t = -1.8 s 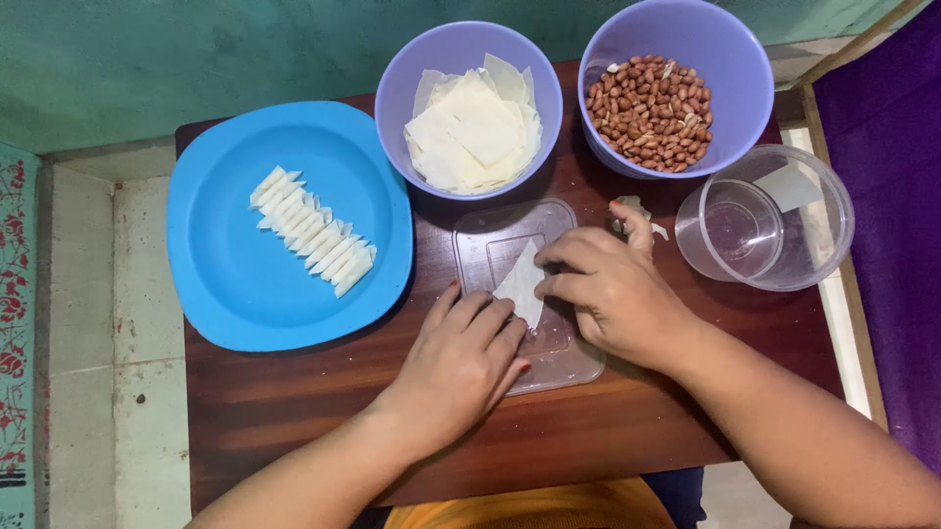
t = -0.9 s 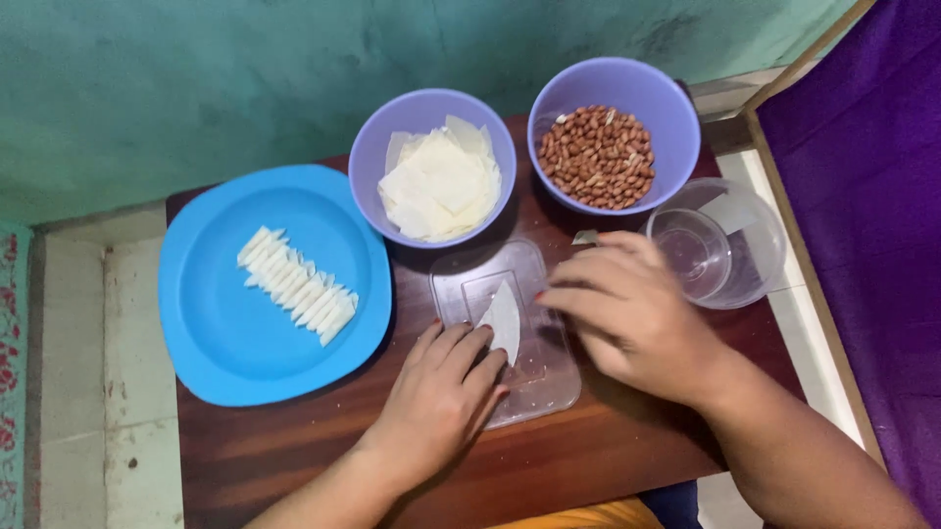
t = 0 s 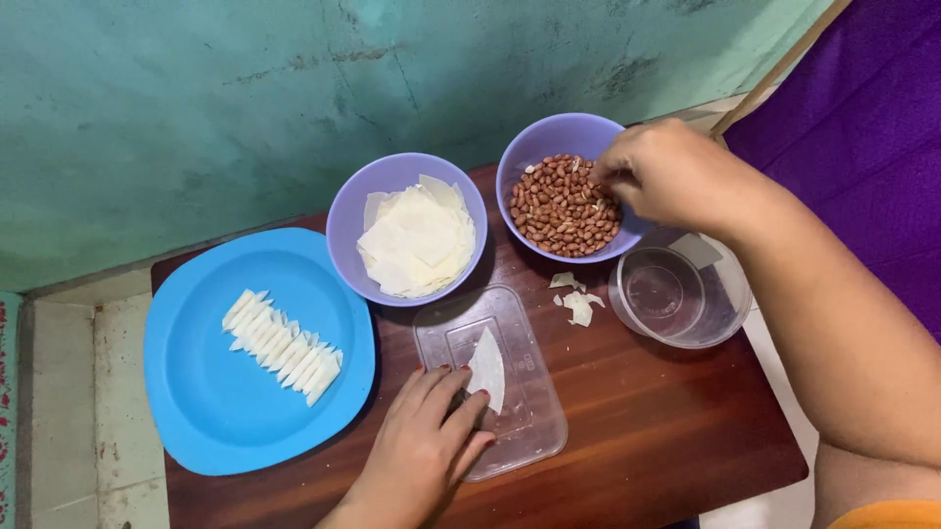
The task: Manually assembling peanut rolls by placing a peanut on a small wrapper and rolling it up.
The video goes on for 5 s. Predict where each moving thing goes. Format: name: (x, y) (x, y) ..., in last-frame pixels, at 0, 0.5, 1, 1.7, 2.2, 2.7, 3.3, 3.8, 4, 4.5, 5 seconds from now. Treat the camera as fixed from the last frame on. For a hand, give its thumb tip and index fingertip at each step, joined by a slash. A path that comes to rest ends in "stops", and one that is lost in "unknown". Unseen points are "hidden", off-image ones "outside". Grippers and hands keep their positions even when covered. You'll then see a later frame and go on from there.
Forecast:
reddish-brown peanut: hidden hidden (566, 195) (520, 311) (487, 396) (487, 399) hidden hidden hidden hidden hidden
left hand: (490, 433)/(483, 398) (490, 431)/(481, 397) (492, 434)/(478, 396) (491, 424)/(485, 397) (488, 417)/(482, 399) (486, 416)/(482, 402) (490, 414)/(486, 404) stops
right hand: (618, 183)/(595, 181) (576, 203)/(569, 204) (577, 202)/(576, 190) (500, 406)/(512, 400) (495, 403)/(498, 392) (501, 400)/(495, 399) (498, 406)/(505, 397) stops

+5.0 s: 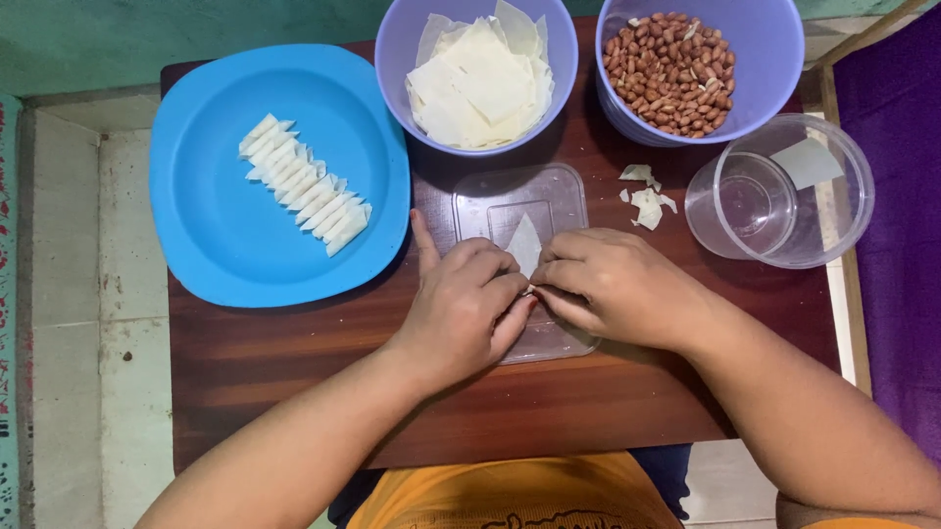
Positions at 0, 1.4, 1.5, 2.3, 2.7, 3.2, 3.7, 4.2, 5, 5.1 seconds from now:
right hand: (544, 294)/(548, 284) (543, 283)/(554, 287) (542, 284)/(556, 288) (558, 281)/(543, 280) (559, 278)/(544, 276) (560, 280)/(544, 274) (559, 279)/(542, 270) (549, 291)/(539, 280) (566, 275)/(539, 273) (568, 276)/(539, 273)

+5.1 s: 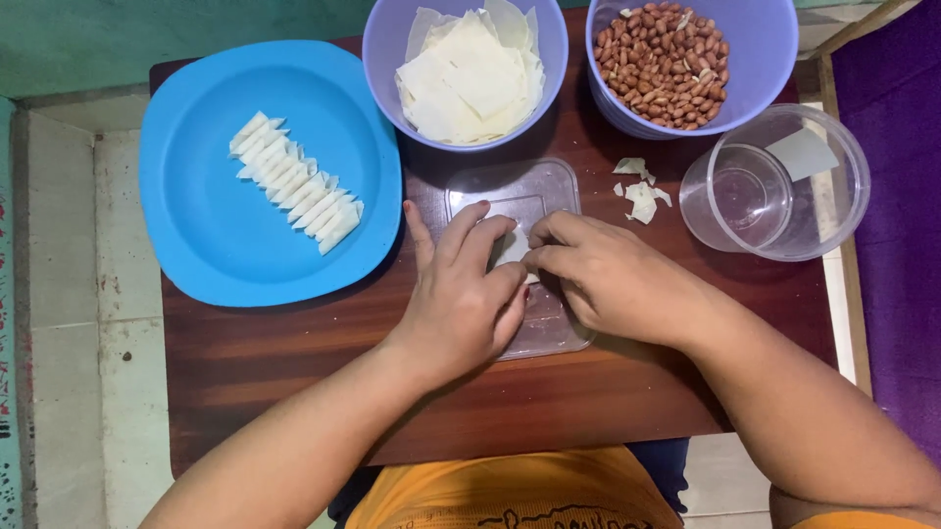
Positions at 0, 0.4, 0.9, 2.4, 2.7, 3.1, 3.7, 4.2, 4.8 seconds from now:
small white pastry wrapper: (515, 250) (514, 250) (519, 251) (526, 259) stops
left hand: (522, 283)/(519, 276) (521, 283)/(515, 278) (523, 285)/(517, 279) (525, 281)/(519, 275) (525, 276)/(517, 274) (522, 275)/(515, 271) (522, 272)/(516, 266) (519, 263)/(514, 258) (521, 266)/(514, 258)
right hand: (562, 271)/(533, 269) (564, 271)/(533, 270) (551, 278)/(536, 268) (557, 266)/(534, 259) (542, 283)/(542, 269) (539, 280)/(540, 271) (554, 254)/(536, 253) (533, 269)/(536, 257) (536, 273)/(534, 256)

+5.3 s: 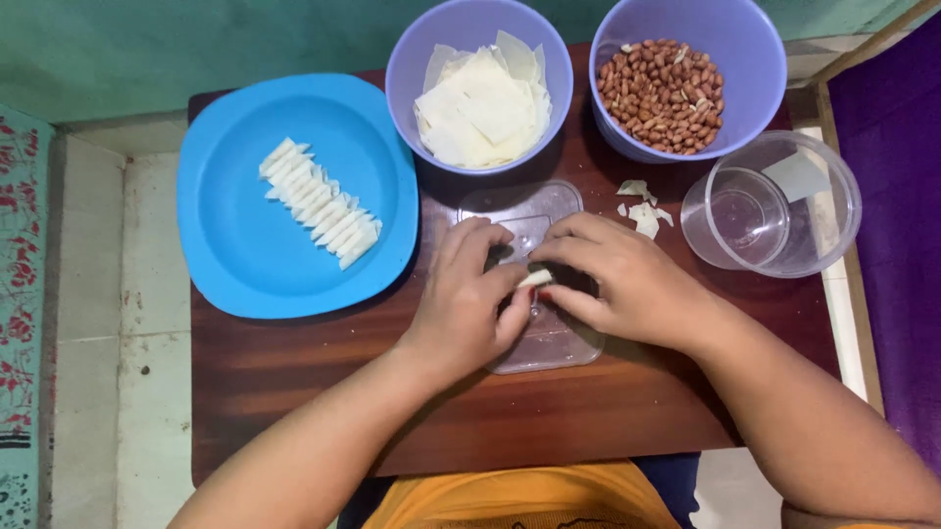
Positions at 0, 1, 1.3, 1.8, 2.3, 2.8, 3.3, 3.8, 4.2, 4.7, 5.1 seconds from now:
small white pastry wrapper: (535, 279) (537, 310) (528, 318) (546, 274) (534, 283) (513, 288) (511, 296) (514, 290) stops
left hand: (527, 284)/(520, 274) (530, 316)/(530, 321) (527, 313)/(529, 321) (538, 305)/(545, 278) (522, 293)/(530, 284) (519, 295)/(525, 267) (524, 299)/(533, 270) (521, 301)/(516, 260) (519, 299)/(514, 259) (518, 292)/(513, 260) (525, 307)/(515, 256)
right hand: (547, 288)/(534, 257) (539, 313)/(525, 304) (540, 311)/(533, 306) (539, 288)/(544, 287) (541, 302)/(536, 273) (536, 286)/(530, 280) (531, 290)/(532, 287) (535, 288)/(534, 290) (533, 292)/(531, 291) (531, 297)/(526, 288) (533, 289)/(529, 283)

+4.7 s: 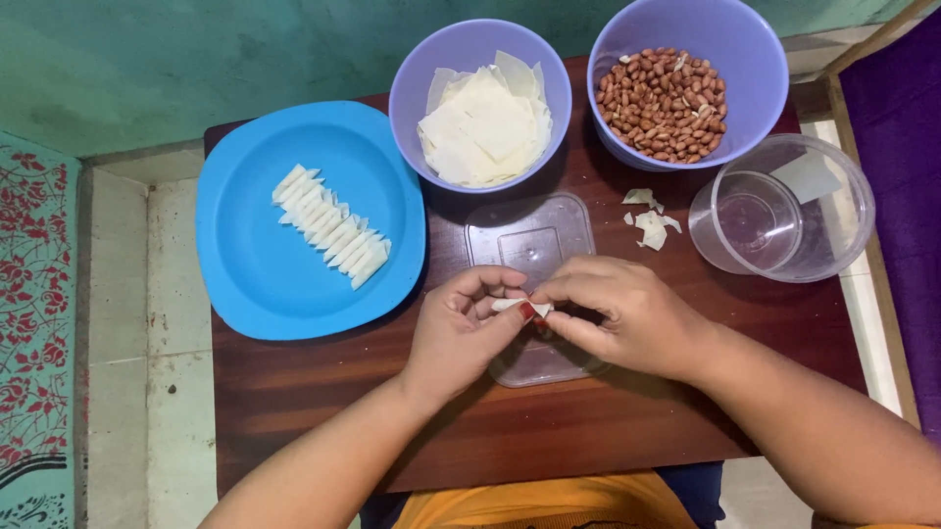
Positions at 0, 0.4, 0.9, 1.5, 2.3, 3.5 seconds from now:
small white pastry wrapper: (520, 306) (527, 306) (526, 304) (523, 303) (543, 304) (277, 159)
left hand: (528, 309)/(522, 277) (536, 324)/(524, 273) (526, 314)/(523, 277) (526, 317)/(530, 279) (530, 313)/(542, 304) (267, 172)/(276, 176)
right hand: (541, 314)/(535, 306) (542, 307)/(538, 301) (540, 310)/(532, 301) (541, 306)/(532, 299) (542, 312)/(536, 306) (550, 306)/(533, 285)

